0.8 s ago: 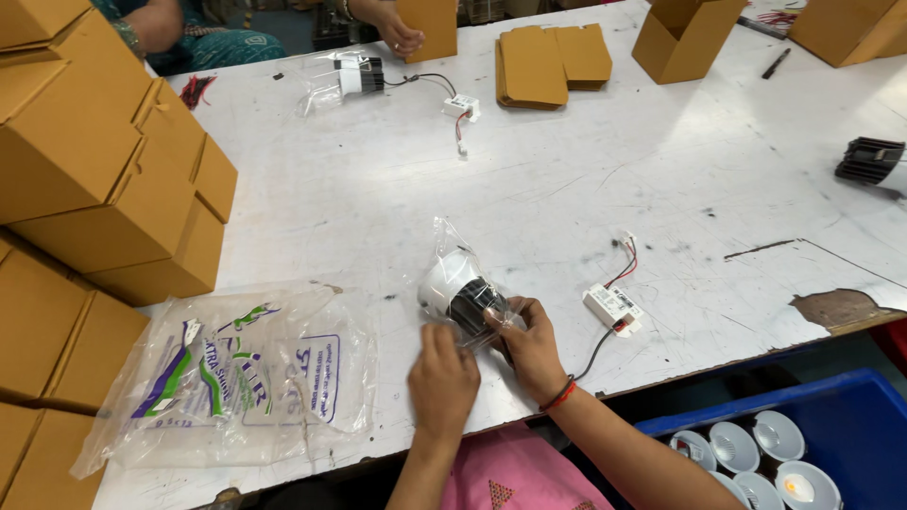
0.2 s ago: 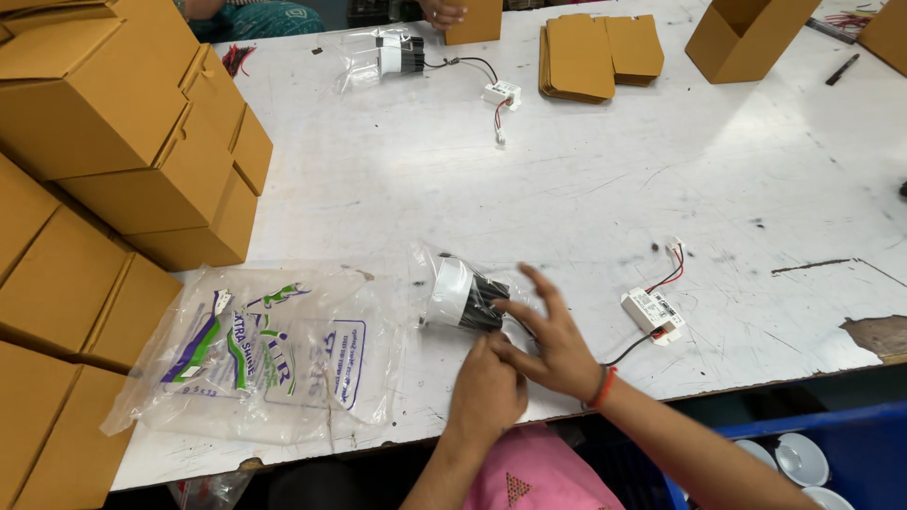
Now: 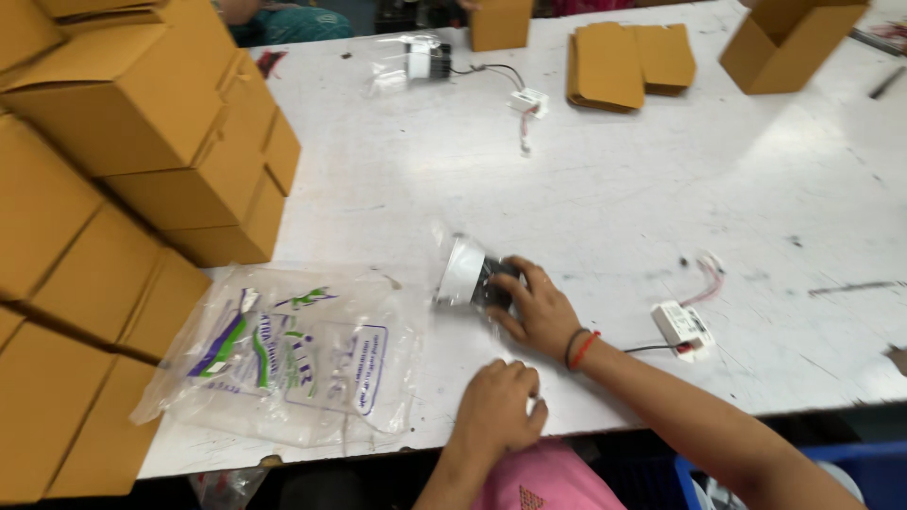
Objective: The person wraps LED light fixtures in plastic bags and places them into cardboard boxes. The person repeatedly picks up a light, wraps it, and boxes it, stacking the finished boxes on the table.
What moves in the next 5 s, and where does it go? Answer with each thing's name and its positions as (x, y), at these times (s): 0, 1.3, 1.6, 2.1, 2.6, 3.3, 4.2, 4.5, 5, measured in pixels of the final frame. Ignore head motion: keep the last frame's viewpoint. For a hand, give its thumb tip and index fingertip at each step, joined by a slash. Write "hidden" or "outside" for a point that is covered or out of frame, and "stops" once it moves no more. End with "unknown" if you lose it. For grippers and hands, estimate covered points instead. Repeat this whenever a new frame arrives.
bagged LED downlight with wired driver: (476, 276) (502, 137) stops
large printed plastic bag: (291, 354) (313, 356) (306, 356) (301, 363) stops
small clear plastic bag: hidden hidden hidden (465, 351) (561, 303) (495, 368) (496, 366) (501, 379) (492, 371)
left hand: (539, 404)/(530, 397) (322, 400)/(315, 369) (334, 396)/(336, 367) (313, 393)/(314, 363) (499, 338)/(448, 316) (550, 394)/(522, 364) (512, 351)/(474, 314) (493, 349)/(481, 316) (472, 346)/(469, 309)
right hand: (492, 311)/(497, 275) (380, 402)/(371, 388) (372, 411)/(347, 380) (517, 339)/(487, 337) (570, 259)/(560, 280) (525, 350)/(488, 361) (506, 359)/(489, 341) (502, 362)/(482, 349) (494, 358)/(494, 369)

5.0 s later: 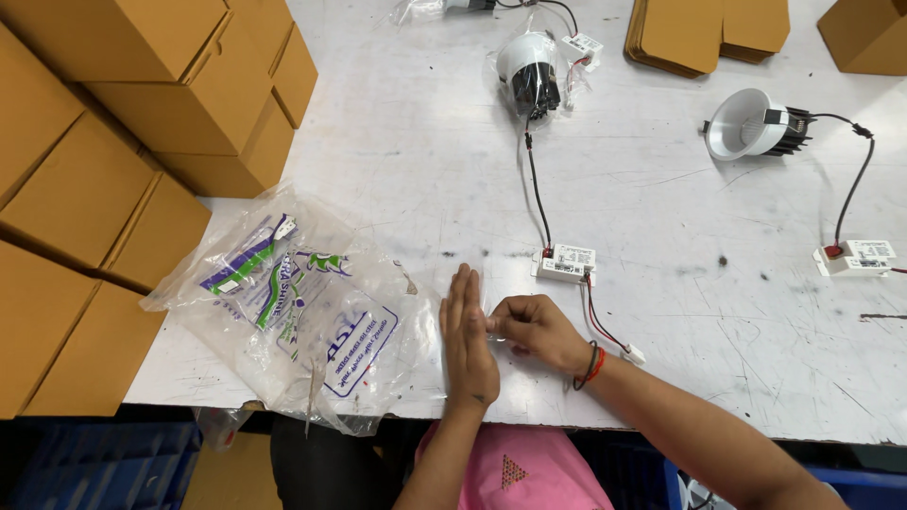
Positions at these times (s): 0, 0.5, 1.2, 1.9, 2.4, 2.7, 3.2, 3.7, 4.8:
white and black LED downlight with wired driver: (758, 127) (758, 127) (758, 127) (749, 125) (672, 256) (617, 340) (537, 389) (536, 413) (525, 350)
small clear plastic bag: (490, 337) (497, 332) (495, 313) (478, 310) (484, 305) (477, 319) (477, 348) (469, 380) (473, 326)
left hand: (471, 311)/(473, 270) (474, 313)/(473, 271) (465, 311)/(450, 319) (504, 351)/(511, 320) (502, 338)/(505, 302) (504, 330)/(504, 306) (492, 324)/(489, 319) (459, 333)/(464, 338) (552, 343)/(549, 341)
right hand: (494, 323)/(493, 333) (489, 311)/(498, 333) (521, 295)/(538, 306) (728, 169)/(757, 92) (679, 301)/(687, 226) (624, 375)/(633, 300) (539, 413)/(549, 341) (554, 432)/(534, 392) (535, 353)/(540, 315)

